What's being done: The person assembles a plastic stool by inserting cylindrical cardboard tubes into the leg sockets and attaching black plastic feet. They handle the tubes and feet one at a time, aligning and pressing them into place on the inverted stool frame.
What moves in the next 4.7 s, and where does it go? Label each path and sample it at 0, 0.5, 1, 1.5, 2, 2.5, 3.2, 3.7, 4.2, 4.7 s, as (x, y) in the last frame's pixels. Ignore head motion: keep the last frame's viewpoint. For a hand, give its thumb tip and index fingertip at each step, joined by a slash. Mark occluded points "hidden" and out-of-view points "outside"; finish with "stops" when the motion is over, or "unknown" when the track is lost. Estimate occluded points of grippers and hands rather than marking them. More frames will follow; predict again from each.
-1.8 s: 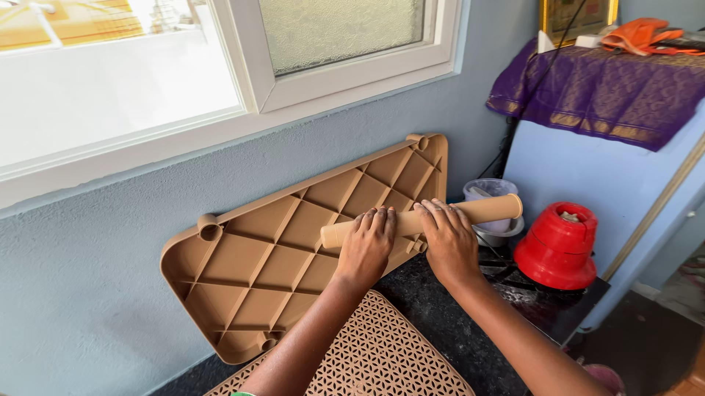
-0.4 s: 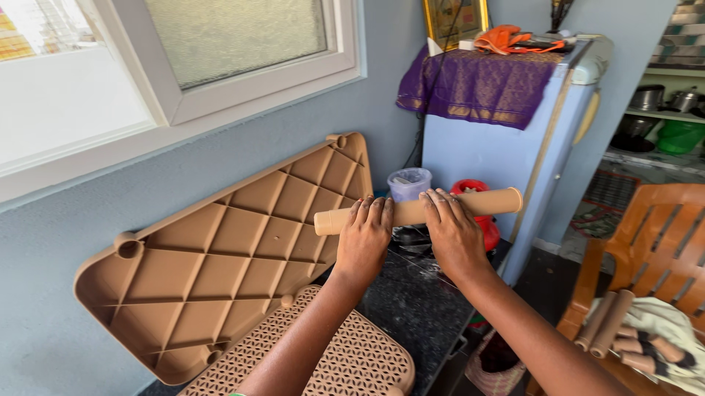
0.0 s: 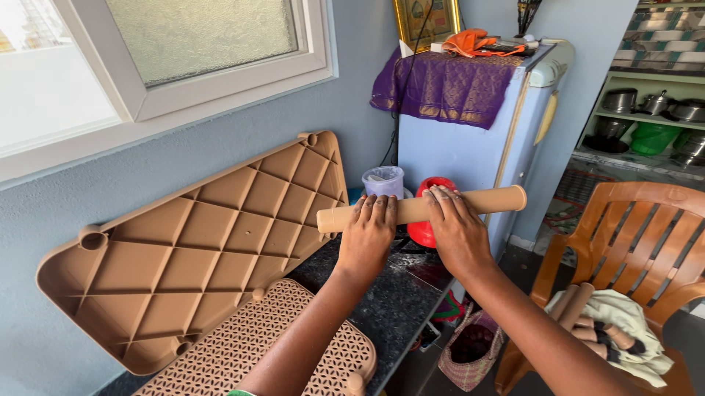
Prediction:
tan cylindrical tube: (420, 209) (469, 221) (508, 231) (542, 239) (555, 224) (562, 191) (601, 192) (681, 215) outside outside
left hand: (380, 229)/(389, 193) (422, 242)/(436, 204) (456, 249)/(471, 212) (486, 255)/(504, 218) (505, 239)/(516, 205) (515, 205)/(529, 172) (552, 207)/(569, 174) (633, 230)/(645, 196) (667, 248)/(686, 212) (687, 233)/(703, 200)
right hand: (438, 217)/(429, 189) (494, 228)/(480, 200) (532, 241)/(522, 210) (566, 247)/(558, 218) (575, 233)/(570, 205) (582, 199)/(576, 172) (621, 197)/(616, 173) (703, 222)/(697, 192) outside outside

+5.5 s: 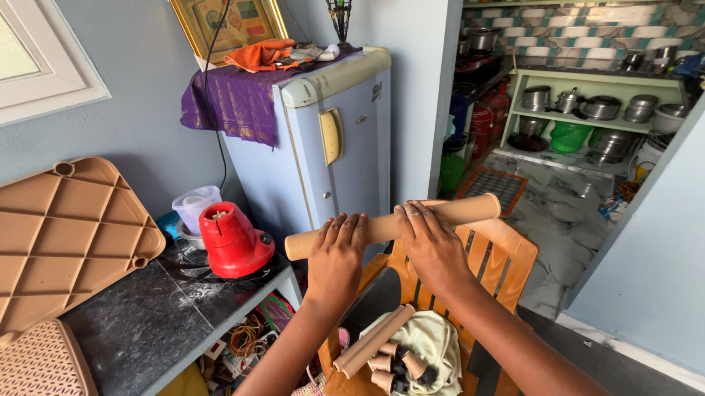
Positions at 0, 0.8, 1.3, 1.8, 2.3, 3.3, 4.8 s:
tan cylindrical tube: (391, 228) (401, 198) (389, 208) (386, 232) (383, 261) (387, 331) (387, 344)
left hand: (353, 245)/(360, 213) (376, 220)/(373, 194) (369, 235)/(365, 209) (368, 257)/(364, 234) (369, 285)/(364, 265) (377, 354)/(371, 336) (371, 319)/(361, 300)
right hand: (415, 234)/(402, 205) (415, 199)/(404, 178) (402, 209)/(390, 193) (399, 232)/(386, 219) (393, 259)/(382, 249) (398, 332)/(386, 320) (390, 321)/(379, 302)

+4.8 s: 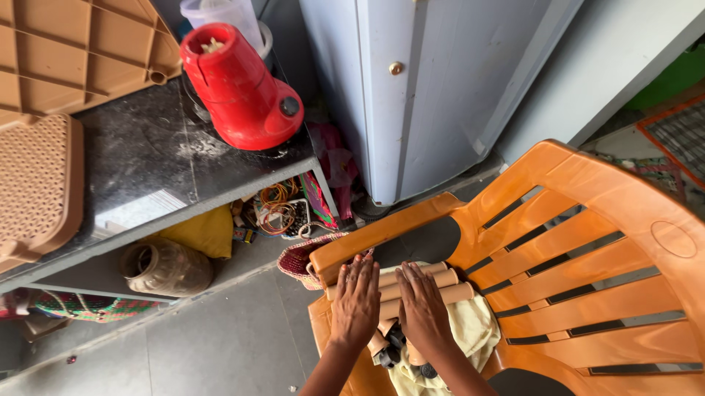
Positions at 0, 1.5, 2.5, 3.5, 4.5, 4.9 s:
left hand: (376, 290)/(373, 261) (337, 238)/(311, 182) (141, 281)/(63, 217) outside outside outside
right hand: (404, 300)/(401, 270) (387, 237)/(390, 189) (192, 286)/(185, 216) outside outside outside

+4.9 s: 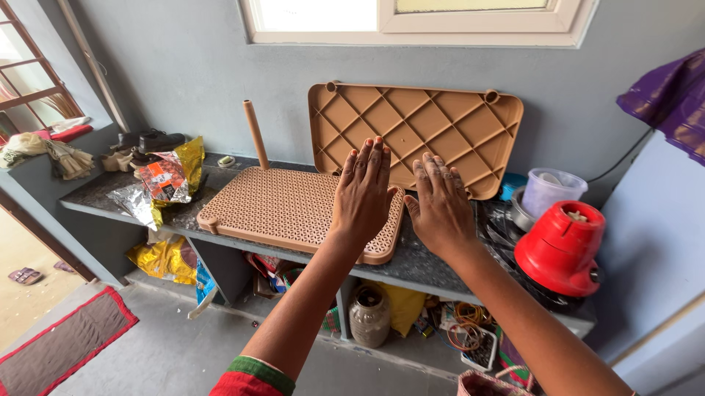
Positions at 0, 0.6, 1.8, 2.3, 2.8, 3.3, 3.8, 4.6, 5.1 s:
left hand: (396, 188)/(384, 146) (328, 155)/(317, 118) (262, 116)/(251, 87) (260, 107)/(248, 81) (245, 99)/(235, 75) (220, 94)/(211, 72) (224, 94)/(218, 75) (234, 99)/(231, 81) (238, 110)/(240, 98)
right hand: (403, 196)/(420, 161) (333, 158)/(347, 130) (263, 117)/(272, 91) (259, 103)/(266, 79) (246, 100)/(251, 79) (228, 96)/(232, 78) (229, 95)/(231, 78) (238, 103)/(242, 89) (244, 108)/(245, 99)

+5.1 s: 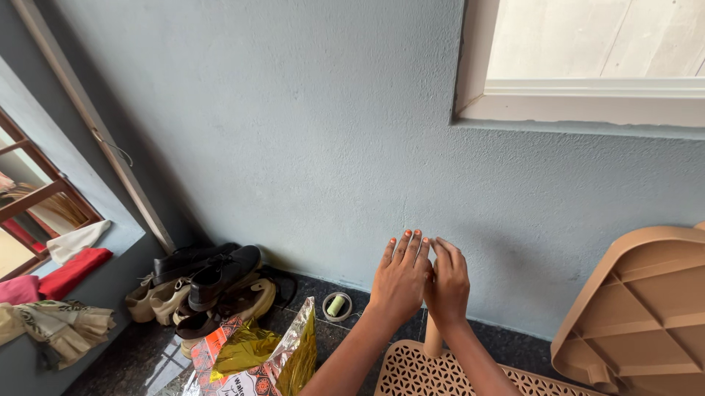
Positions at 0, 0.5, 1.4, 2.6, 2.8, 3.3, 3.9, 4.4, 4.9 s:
tan cylindrical tube: (432, 306) (439, 312) (436, 320) stops
left hand: (423, 270)/(422, 239) (438, 288)/(451, 251) (462, 276)/(455, 280) (464, 297)/(454, 290) (461, 288)/(449, 283) (467, 295)/(458, 286) (466, 304)/(458, 295) (468, 288)/(454, 283) (463, 304)/(459, 290)
right hand: (428, 260)/(435, 243) (429, 272)/(447, 267) (423, 293)/(434, 284) (425, 298)/(434, 290) (415, 304)/(423, 296) (423, 299)/(433, 289) (431, 300)/(436, 297) (420, 327)/(429, 311) (433, 308)/(441, 304)

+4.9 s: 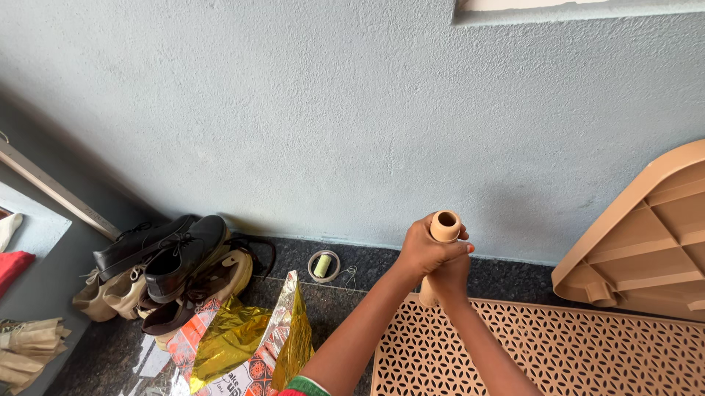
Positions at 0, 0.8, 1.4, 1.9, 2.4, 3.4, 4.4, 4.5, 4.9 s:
tan cylindrical tube: (436, 267) (435, 254) (469, 234) (512, 225) (574, 230) outside hidden hidden hidden
left hand: (469, 247)/(461, 232) (460, 223)/(441, 202) (419, 237)/(421, 191) (445, 242)/(461, 204) (490, 246)/(512, 201) (635, 304)/(699, 243) outside unknown
right hand: (427, 250)/(435, 244) (423, 250)/(423, 232) (456, 244)/(459, 219) (493, 238)/(488, 207) (567, 237)/(573, 205) outside unknown

